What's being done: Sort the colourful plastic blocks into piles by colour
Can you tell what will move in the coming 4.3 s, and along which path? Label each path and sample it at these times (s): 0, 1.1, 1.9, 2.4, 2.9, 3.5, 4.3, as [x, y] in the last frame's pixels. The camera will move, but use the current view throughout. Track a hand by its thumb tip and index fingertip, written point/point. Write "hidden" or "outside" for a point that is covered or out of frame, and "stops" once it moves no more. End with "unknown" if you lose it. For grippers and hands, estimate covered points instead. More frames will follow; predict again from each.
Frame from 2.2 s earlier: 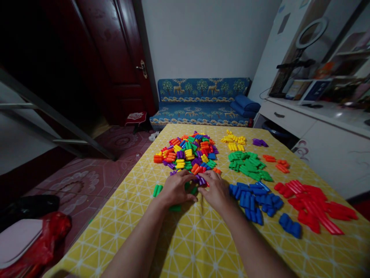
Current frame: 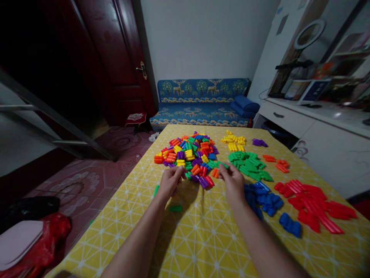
bunch of purple blocks: hidden [169, 175] [196, 183] [228, 166] [264, 149] stops
green ridged block: [156, 191] [156, 191] [156, 191] [156, 191] [156, 191] [156, 191] [195, 185]
small green block: [176, 208] [185, 192] [186, 192] [186, 192] [186, 192] hidden hidden
left hand: [184, 166]/[187, 175] [173, 178]/[172, 173] [194, 181]/[190, 179] [195, 177]/[194, 179] [191, 176]/[190, 178] [156, 164]/[154, 161] [179, 175]/[174, 162]
right hand: [219, 166]/[219, 166] [185, 191]/[179, 187] [190, 185]/[191, 173] [229, 160]/[230, 159] [289, 131]/[274, 135] [165, 219]/[159, 205] [196, 195]/[192, 189]

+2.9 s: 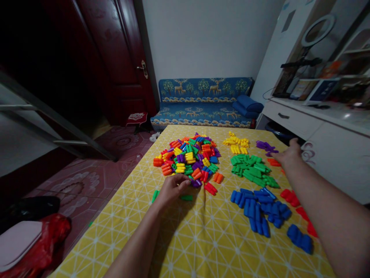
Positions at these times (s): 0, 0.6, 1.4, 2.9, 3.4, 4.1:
green ridged block: [155, 196] [155, 196] [195, 191] [197, 197] stops
bunch of orange blocks: hidden [198, 174] [198, 174] [190, 176] [201, 183] [300, 173]
left hand: [191, 181]/[191, 183] [155, 167]/[153, 163] [179, 179]/[174, 165] [188, 177]/[186, 169] [201, 189]/[200, 173] [198, 184]/[198, 174]
right hand: [297, 134]/[280, 138] [163, 229]/[156, 213] [197, 202]/[193, 195] [200, 181]/[201, 174] [204, 182]/[203, 175] [301, 164]/[297, 168]

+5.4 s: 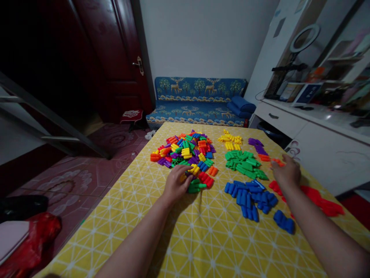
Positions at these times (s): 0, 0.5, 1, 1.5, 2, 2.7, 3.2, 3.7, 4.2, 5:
bunch of orange blocks: [279, 162] [289, 168] [289, 168] [289, 168] hidden hidden hidden hidden hidden hidden
yellow ridged blocks: [195, 169] [190, 169] [187, 174] [193, 176] [224, 152] hidden hidden hidden hidden hidden
small yellow block: [202, 157] [202, 157] [202, 157] [202, 157] [202, 157] [201, 157] [225, 140] hidden hidden hidden
red ridged block: [206, 180] [203, 176] [197, 181] [202, 185] [207, 189] stops
left hand: [193, 176]/[195, 168] [187, 183]/[193, 176] [187, 179]/[189, 167] [191, 179]/[195, 171] [204, 200]/[204, 182] [191, 181]/[196, 177] [192, 180]/[195, 176] [191, 174]/[192, 170] [168, 164]/[167, 158] [174, 171]/[173, 170]
right hand: [272, 158]/[277, 154] [198, 176]/[202, 164] [193, 182]/[193, 167] [192, 178]/[193, 168] [222, 150]/[226, 149] [201, 162]/[201, 154] [220, 144]/[223, 139] [195, 175]/[199, 165] [193, 175]/[192, 171] [188, 181]/[186, 170]

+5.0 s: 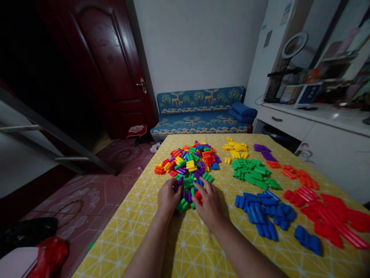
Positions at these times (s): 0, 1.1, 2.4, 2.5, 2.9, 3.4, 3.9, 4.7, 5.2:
bunch of green blocks: [188, 182] [190, 178] [235, 167] [238, 165] [238, 165] hidden hidden hidden hidden
bunch of blue blocks: hidden hidden [199, 190] [199, 190] [199, 190] [195, 190] [190, 185] [184, 183] [181, 181]
left hand: [180, 186]/[179, 184] [193, 184]/[188, 173] [189, 184]/[186, 170] [188, 184]/[184, 170] [193, 188]/[195, 179] [195, 194]/[201, 186] [192, 187]/[192, 180] [186, 184]/[185, 176] [185, 181]/[184, 175]
right hand: [195, 196]/[192, 184] [198, 192]/[198, 180] [234, 170]/[234, 174] [241, 169]/[243, 176] [217, 179]/[217, 169] [211, 188]/[209, 182] [212, 181]/[212, 182] [204, 185]/[206, 182] [199, 183]/[194, 172]

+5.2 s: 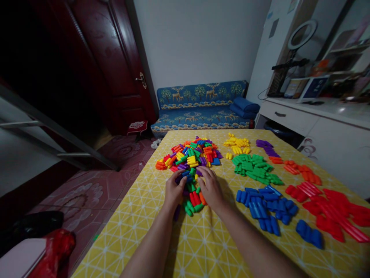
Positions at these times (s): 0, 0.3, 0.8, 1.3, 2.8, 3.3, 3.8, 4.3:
bunch of purple blocks: [200, 172] [201, 177] [207, 175] [202, 175] hidden [273, 153] hidden hidden
bunch of blue blocks: [183, 177] [189, 177] [195, 175] stops
left hand: [186, 176]/[185, 170] [187, 177]/[187, 172] [183, 179]/[189, 167] [182, 173]/[185, 168] [192, 181]/[195, 179] [192, 181]/[195, 179] [192, 181]/[195, 179] [187, 174]/[190, 174]
right hand: [200, 178]/[195, 168] [200, 178]/[196, 169] [203, 172]/[204, 169] [198, 178]/[200, 167] unknown

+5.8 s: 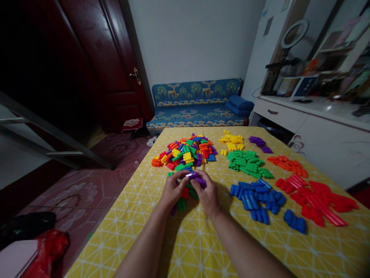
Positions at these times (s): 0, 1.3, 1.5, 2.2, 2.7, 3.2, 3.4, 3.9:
purple ridged blocks: [195, 178] [271, 146] [264, 146] stops
bunch of blue blocks: [190, 170] [190, 170] [190, 170] [188, 170] [205, 171] [226, 173] [246, 173] [238, 184]
left hand: [189, 176]/[191, 173] [191, 181]/[194, 180] [191, 181]/[194, 180] [188, 183]/[194, 173] [190, 180]/[195, 176] [195, 182]/[198, 182] [197, 185]/[199, 182] [204, 201]/[204, 185]
right hand: [192, 178]/[194, 171] [291, 133]/[272, 137] [291, 133]/[268, 137] [193, 198]/[191, 182] [197, 187]/[196, 176] [224, 173]/[221, 166] [242, 170]/[239, 166] [230, 182]/[233, 184]

